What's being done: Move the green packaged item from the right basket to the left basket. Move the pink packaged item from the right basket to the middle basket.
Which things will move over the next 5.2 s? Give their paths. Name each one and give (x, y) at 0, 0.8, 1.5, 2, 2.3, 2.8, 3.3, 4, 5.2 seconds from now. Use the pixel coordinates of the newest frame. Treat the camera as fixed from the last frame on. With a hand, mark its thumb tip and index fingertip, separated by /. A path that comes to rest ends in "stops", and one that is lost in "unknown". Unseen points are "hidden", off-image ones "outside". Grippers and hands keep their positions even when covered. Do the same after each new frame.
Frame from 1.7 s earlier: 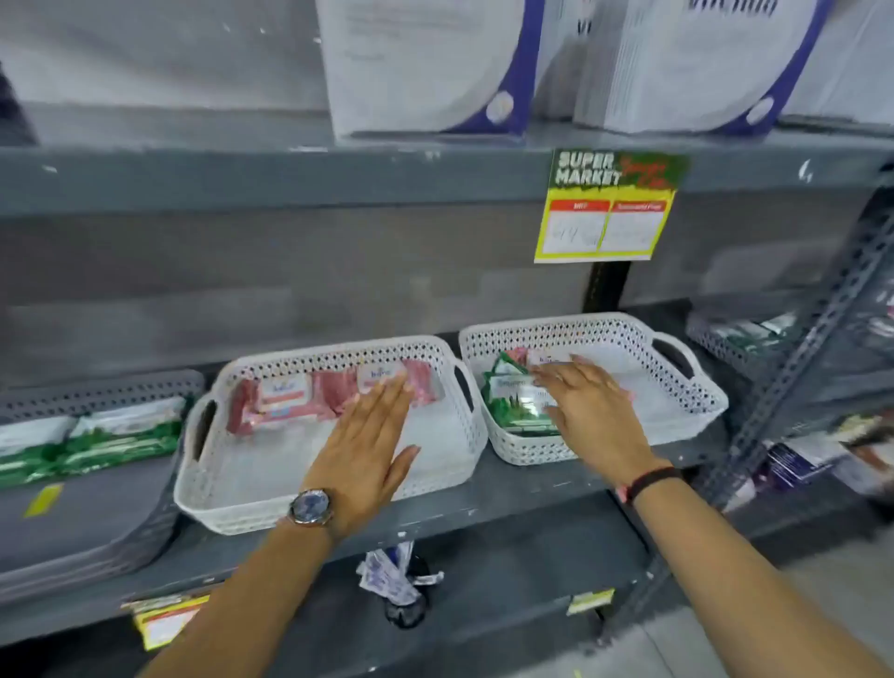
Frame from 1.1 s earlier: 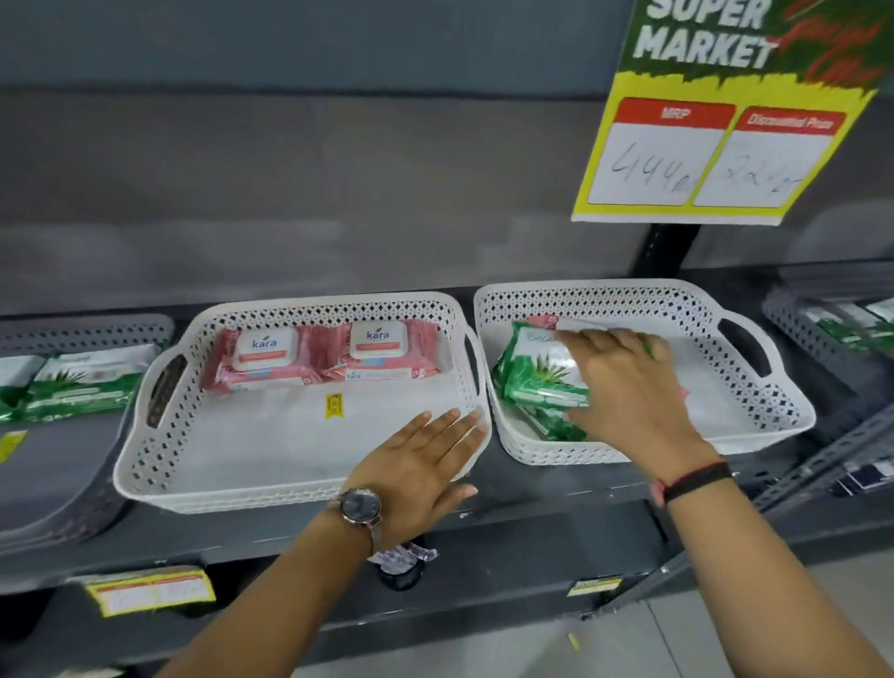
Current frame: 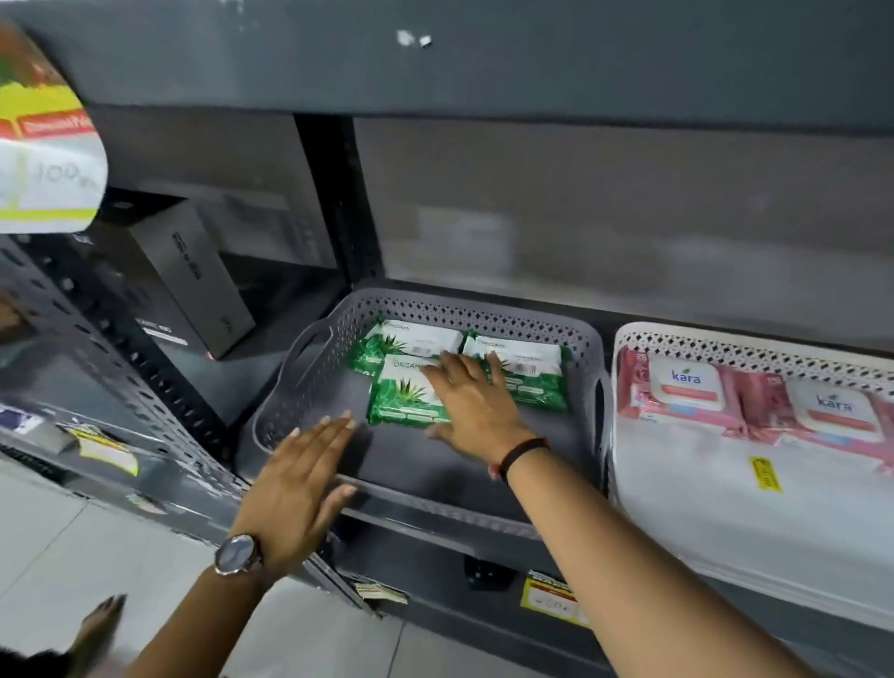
green wet wipes pack: hidden outside outside (510, 379) (506, 406) stops
pink Kara wipes pack: hidden outside outside outside outside outside outside (748, 433) (737, 461)
left hand: (365, 466)/(348, 428) outside outside/(870, 516) (463, 467)/(431, 448) (463, 462)/(435, 445) (843, 562)/(744, 496) (862, 593)/(754, 537) (770, 566)/(691, 505) outside
right hand: (426, 427)/(424, 359) outside outside (511, 435)/(521, 362) (507, 455)/(512, 377) outside outside (760, 483)/(767, 391) outside

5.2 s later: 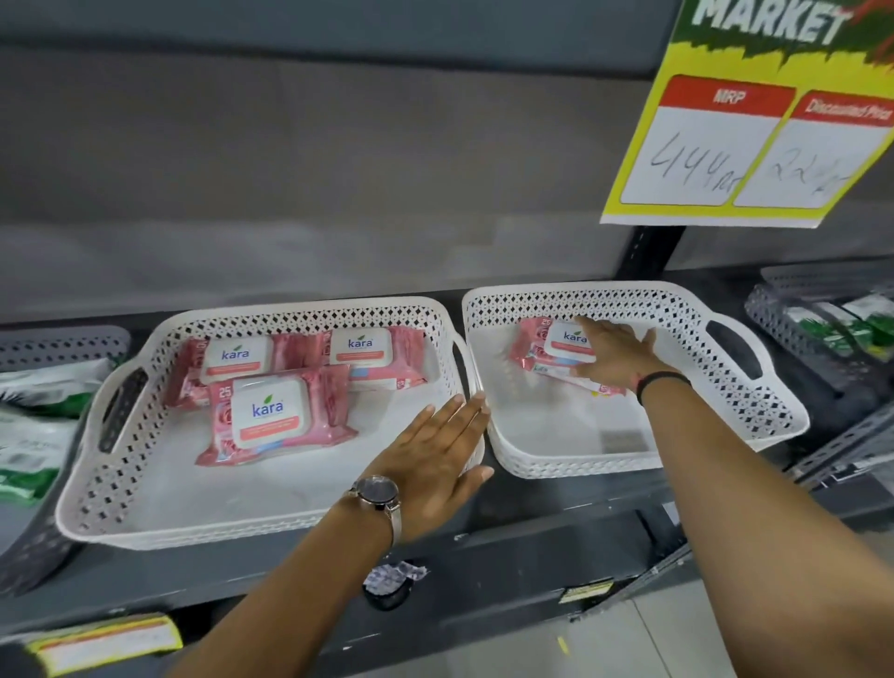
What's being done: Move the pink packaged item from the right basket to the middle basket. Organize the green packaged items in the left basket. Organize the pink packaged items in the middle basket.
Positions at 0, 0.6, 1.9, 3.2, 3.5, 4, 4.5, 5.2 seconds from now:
green wet wipes pack: (25, 454) (25, 454) (11, 455) outside stops
pink Kara wipes pack: (275, 415) (275, 415) (275, 415) (275, 415) (275, 415) (275, 415) (271, 416) (238, 428)
pink Kara wipes pack: (570, 350) (352, 350) (322, 408) (322, 408) (322, 408) (322, 408) (375, 403) (359, 416)
left hand: (487, 459)/(489, 393) (235, 451)/(234, 373) outside outside outside outside (281, 449)/(284, 354) (235, 463)/(258, 377)
right hand: (571, 367)/(578, 316) (377, 385)/(376, 310) outside outside outside/(18, 368) outside (381, 435)/(375, 353) (370, 433)/(344, 370)

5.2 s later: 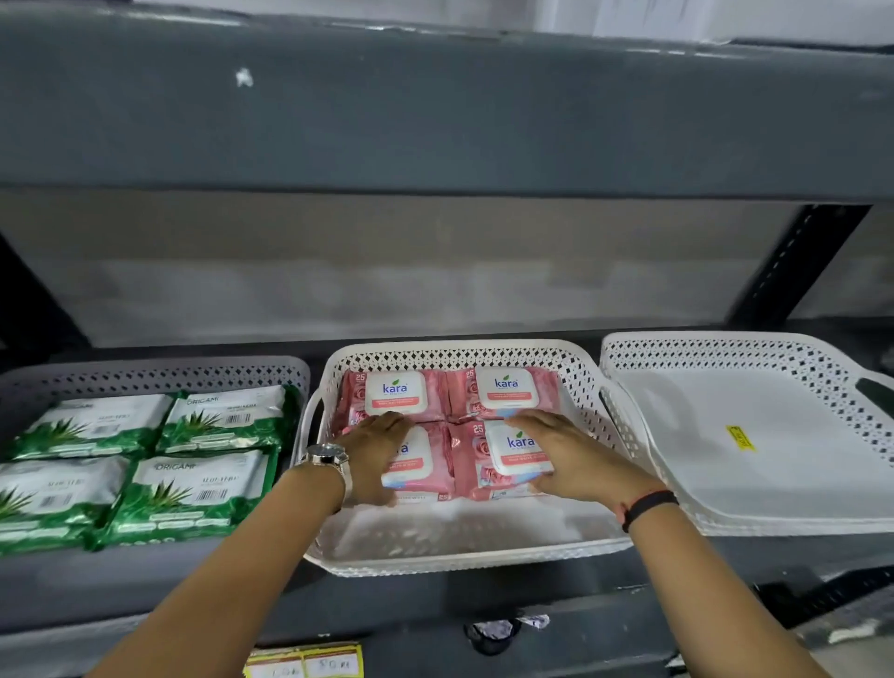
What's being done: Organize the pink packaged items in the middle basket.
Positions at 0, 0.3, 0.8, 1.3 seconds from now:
left hand: (402, 494)/(417, 411) (401, 498)/(416, 411) (426, 402)/(404, 363) (428, 407)/(406, 369)
right hand: (531, 475)/(500, 410) (534, 473)/(504, 408) (486, 398)/(497, 360) (481, 400)/(495, 365)

